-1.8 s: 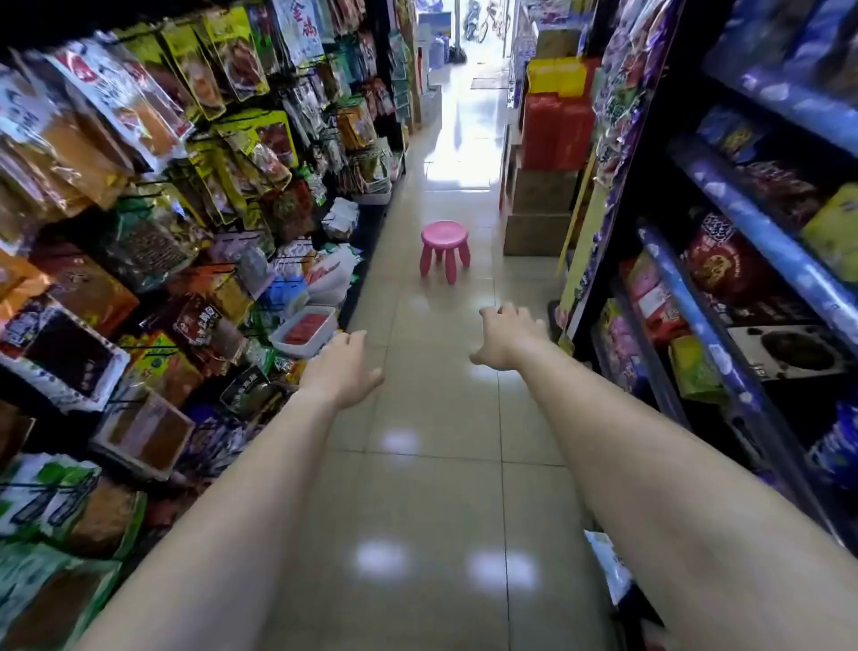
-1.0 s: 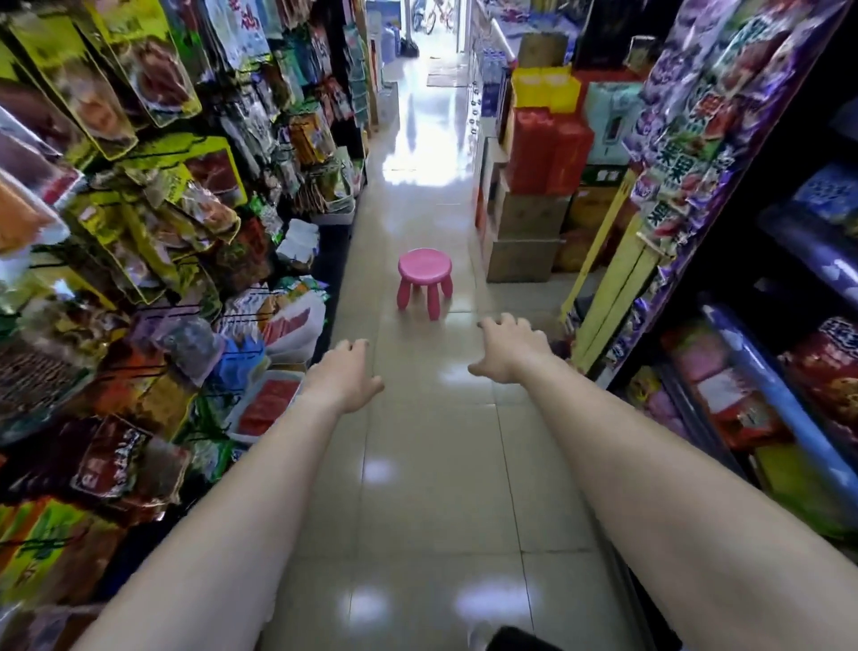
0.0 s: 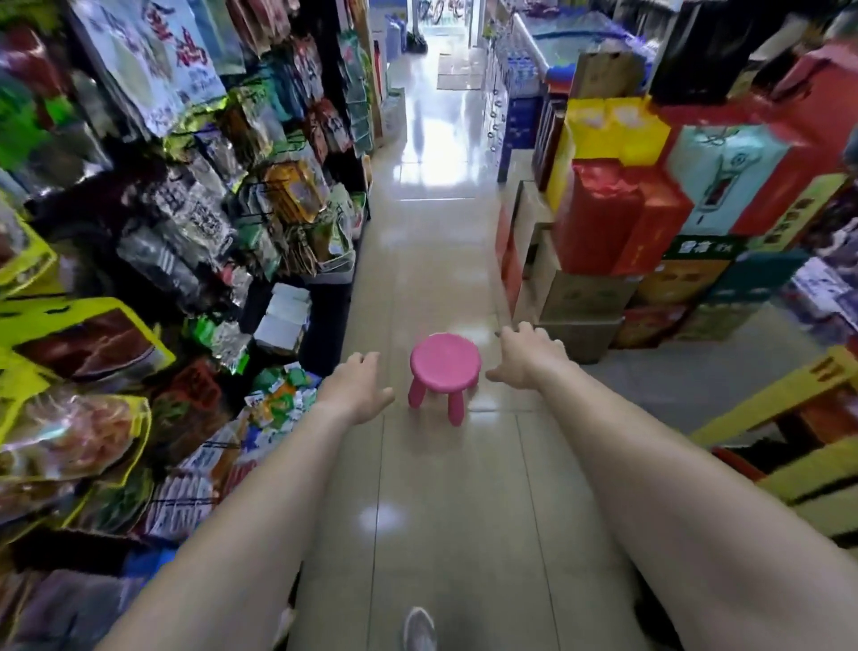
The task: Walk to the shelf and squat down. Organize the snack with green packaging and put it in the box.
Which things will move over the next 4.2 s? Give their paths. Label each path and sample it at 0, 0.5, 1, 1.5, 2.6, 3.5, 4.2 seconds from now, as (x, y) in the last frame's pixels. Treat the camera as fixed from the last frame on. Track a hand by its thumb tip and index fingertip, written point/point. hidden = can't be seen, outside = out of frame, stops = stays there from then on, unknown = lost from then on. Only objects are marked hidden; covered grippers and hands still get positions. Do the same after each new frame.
left hand: (392, 390)/(374, 356) (395, 255)/(384, 239) (385, 189)/(375, 182) (345, 153)/(337, 153) (314, 268)/(295, 282) (322, 357)/(303, 366) (317, 370)/(300, 378)
right hand: (485, 373)/(503, 339) (455, 242)/(468, 225) (430, 175)/(439, 165) (372, 138)/(378, 131) (315, 244)/(303, 247) (324, 335)/(311, 334) (318, 356)/(307, 357)

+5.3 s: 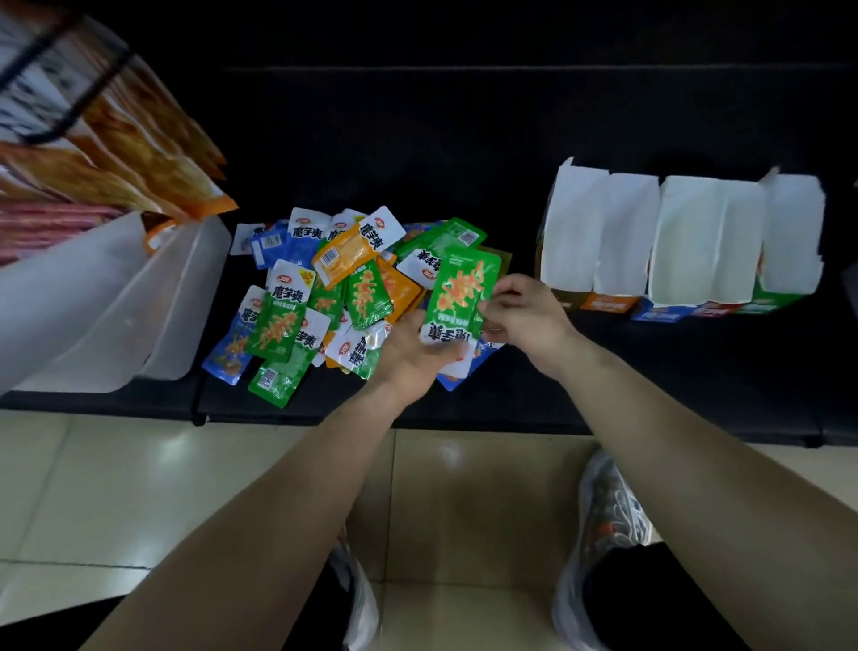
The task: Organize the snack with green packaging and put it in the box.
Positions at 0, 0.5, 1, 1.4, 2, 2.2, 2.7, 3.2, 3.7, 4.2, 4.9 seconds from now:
green snack packet: (459, 303) (407, 375) (335, 393) (316, 393) (369, 381) (367, 386) (334, 377) (361, 375) hidden hidden hidden
green snack packet: hidden hidden (393, 375) (375, 367) (410, 360) (371, 346) (331, 348) (359, 347) (396, 345) (404, 348) (397, 343)
green snack packet: (366, 301) (366, 301) (366, 301) (366, 301) (366, 301) (366, 301) (394, 304) (430, 327) (378, 345) (391, 351) (385, 343)
green snack packet: (440, 251) (440, 251) (440, 251) (440, 251) (440, 251) (440, 251) (440, 251) (440, 251) (466, 254) (480, 300) (484, 312)
blue snack packet: (469, 362) (469, 362) (484, 339) (503, 302) stops
orange snack packet: (357, 246) (357, 246) (357, 246) (357, 246) (357, 246) (357, 246) (355, 272) (371, 275) stops
olive snack packet: hidden (441, 319) (439, 338) (458, 329) stops
left hand: (465, 343)/(452, 324) (411, 376)/(404, 359) (345, 385)/(333, 378) (322, 379)/(313, 378) (374, 359)/(375, 353) (384, 357)/(377, 349) (332, 356)/(323, 350) (357, 354)/(352, 341) (380, 338)/(367, 335) (393, 345)/(380, 336) (387, 336)/(375, 330)
right hand: (475, 308)/(488, 295) (408, 369)/(419, 366) (439, 430)/(441, 400) (383, 424)/(393, 378) (418, 371)/(421, 370) (380, 354)/(396, 357) (394, 340)/(414, 314) (445, 321)/(454, 342) (456, 296)/(467, 262) (472, 352)/(516, 302) (479, 347)/(518, 322)

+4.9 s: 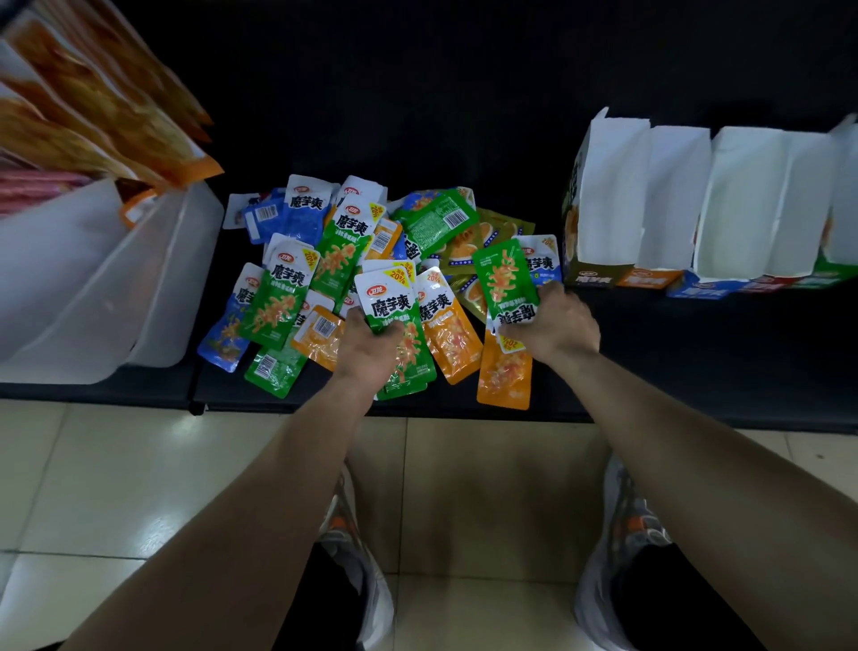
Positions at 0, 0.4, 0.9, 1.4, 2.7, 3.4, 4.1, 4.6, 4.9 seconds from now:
green snack packet: hidden hidden (366, 245) (354, 148) hidden hidden hidden hidden hidden
green snack packet: (408, 325) (415, 304) (388, 246) (393, 136) hidden hidden hidden hidden hidden
green snack packet: (394, 326) (403, 311) (415, 227) (465, 50) outside outside hidden hidden hidden
green snack packet: (507, 290) (552, 253) (598, 281) hidden outside outside outside hidden hidden
orange snack packet: (505, 368) (566, 319) stops
orange snack packet: (446, 325) (446, 325) (446, 325) (446, 325) (446, 325) (446, 325) (446, 325) (447, 328) (485, 313)
left hand: (396, 317)/(383, 311) (409, 290)/(392, 279) (469, 229)/(420, 177) (493, 40)/(421, 45) (832, 228)/(760, 194) outside (592, 262)/(570, 220) (411, 346)/(398, 301) (398, 383)/(368, 322)
right hand: (499, 328)/(541, 300) (563, 264)/(564, 250) (525, 213)/(518, 201) (473, 155)/(472, 101) outside (814, 297)/(841, 252) (747, 272)/(726, 224) (453, 395)/(442, 328) (473, 380)/(485, 319)

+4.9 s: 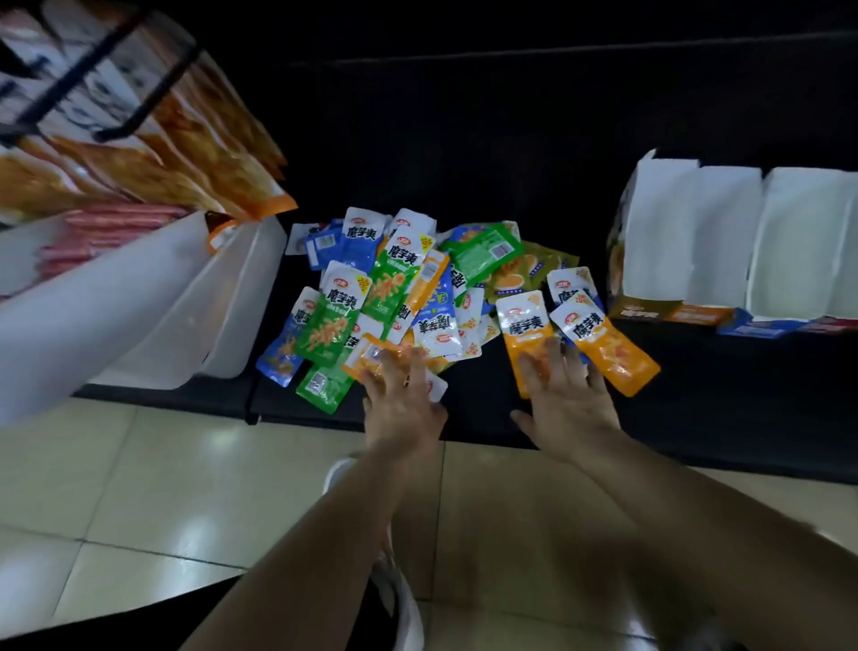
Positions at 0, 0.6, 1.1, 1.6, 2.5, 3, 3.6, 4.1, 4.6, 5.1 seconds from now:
green snack packet: (335, 370) (358, 362) (380, 377) (449, 386) (439, 366) (481, 348) (465, 342) hidden hidden hidden
green snack packet: (332, 313) (332, 313) (332, 313) (332, 309) (463, 363) (503, 355) (483, 345) (509, 352) (514, 373) (519, 383)
green snack packet: (394, 275) (394, 275) (394, 275) (394, 275) (394, 275) (382, 279) (426, 303) (468, 341) hidden hidden
green snack packet: hidden hidden hidden hidden hidden hidden hidden (372, 358) (379, 351) (440, 382)
orange snack packet: (386, 365) (414, 355) (470, 372) hidden hidden (464, 402) stops
left hand: (439, 406)/(413, 346) (369, 418)/(352, 372) (386, 411)/(365, 382) (354, 364)/(341, 342) (430, 359)/(437, 359) (390, 312)/(361, 297) (418, 334)/(411, 330) (460, 376)/(458, 362) (382, 393)/(345, 357) (446, 400)/(411, 366)
right hand: (513, 408)/(527, 348) (439, 410)/(433, 356) (435, 402)/(438, 377) (455, 369)/(454, 359) (463, 362)/(474, 341) (498, 350)/(505, 342) (477, 345)/(484, 328) (504, 356)/(507, 344) (507, 373)/(511, 352) (520, 380)/(536, 355)

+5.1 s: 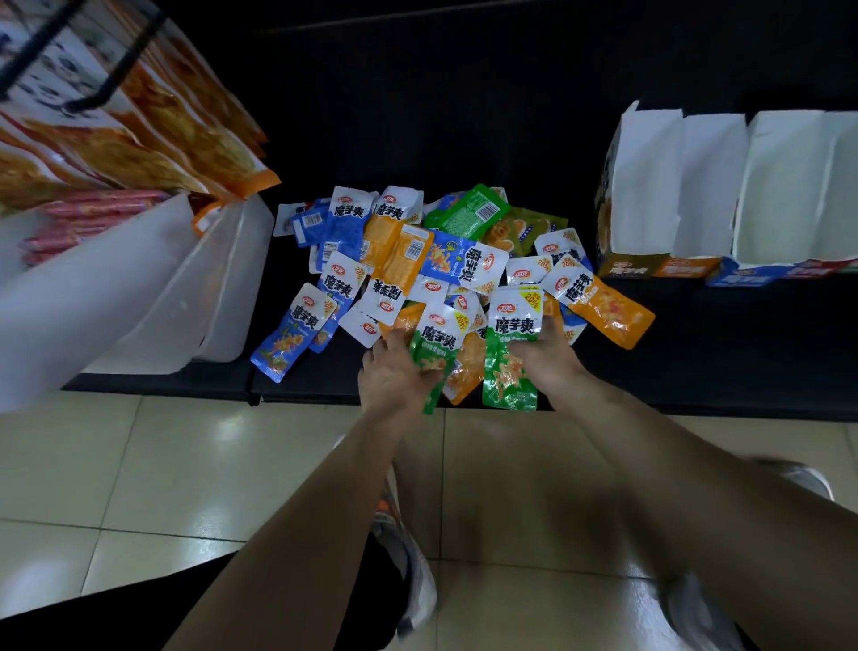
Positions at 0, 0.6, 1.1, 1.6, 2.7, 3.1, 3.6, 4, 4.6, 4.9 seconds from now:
green snack packet: (512, 346) (555, 340) hidden hidden hidden hidden hidden hidden hidden hidden
green snack packet: (434, 349) (530, 333) (565, 311) (569, 306) (593, 322) hidden hidden hidden hidden hidden
green snack packet: (469, 216) (469, 216) (482, 205) (492, 212) (515, 261) (557, 325) (555, 326) (555, 320) (575, 323) (575, 317)
green snack packet: hidden hidden hidden hidden (449, 233) (449, 233) (449, 233) (466, 225) (480, 291) (494, 272)
blue snack packet: (463, 262) (463, 262) (463, 262) (463, 262) (463, 262) (463, 262) (463, 262) (463, 333) (459, 350) (459, 350)
left hand: (442, 367)/(405, 337) (496, 299)/(493, 309) (479, 217)/(467, 209) (477, 217)/(461, 185) (512, 264)/(480, 238) (547, 320)/(535, 305) (459, 258)/(427, 229) (450, 216)/(448, 216) (480, 272)/(475, 260) (475, 270)/(468, 242)
right hand: (512, 342)/(527, 317) (544, 319)/(548, 305) (581, 298)/(586, 283) (578, 290)/(589, 276) (605, 308)/(614, 291) (597, 301)/(595, 288) (569, 316)/(584, 299) (563, 312)/(571, 292) (590, 313)/(608, 293) (589, 307)/(602, 287)

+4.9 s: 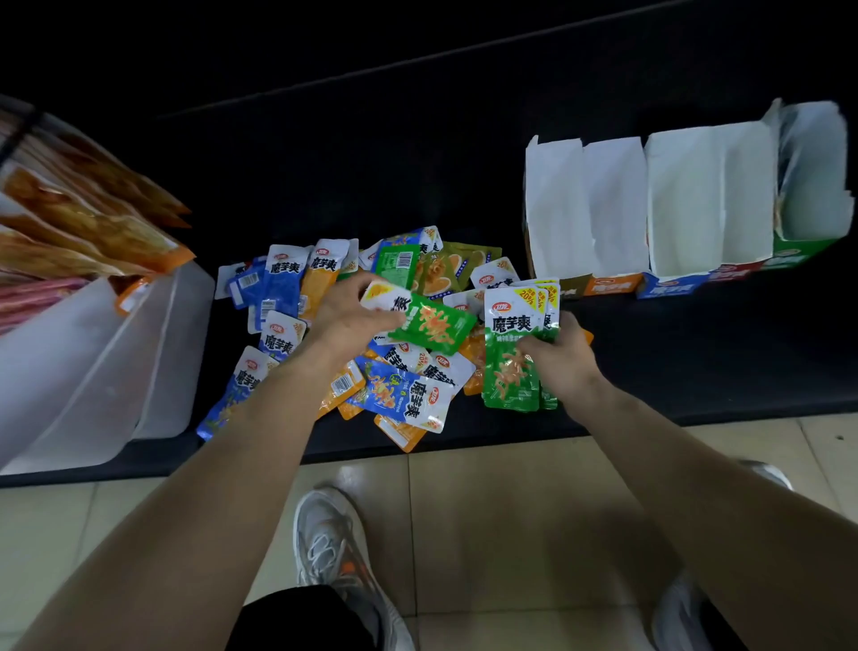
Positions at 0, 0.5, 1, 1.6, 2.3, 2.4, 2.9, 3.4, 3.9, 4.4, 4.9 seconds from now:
green snack packet: (420, 318) (481, 367) (494, 360) (500, 352) (621, 301) (663, 355) (648, 352) hidden hidden hidden hidden
green snack packet: (395, 266) (395, 266) (400, 273) (436, 282) hidden hidden hidden hidden hidden hidden hidden
left hand: (404, 317)/(394, 290) (482, 348)/(460, 319) (403, 305)/(392, 289) (414, 293)/(410, 288) (363, 420)/(400, 306) (417, 464)/(424, 313) (447, 245)/(414, 201) (522, 218)/(460, 216) (551, 191)/(529, 240) (583, 241)/(522, 204) (644, 209)/(540, 156)
right hand: (521, 339)/(532, 317) (489, 351)/(503, 319) (506, 361)/(526, 326) (513, 355)/(537, 322) (642, 283)/(668, 161) (673, 333)/(699, 193) (634, 331)/(663, 188) (559, 375)/(564, 248) (579, 232)/(558, 207) (646, 196)/(634, 171) (694, 217)/(691, 168)

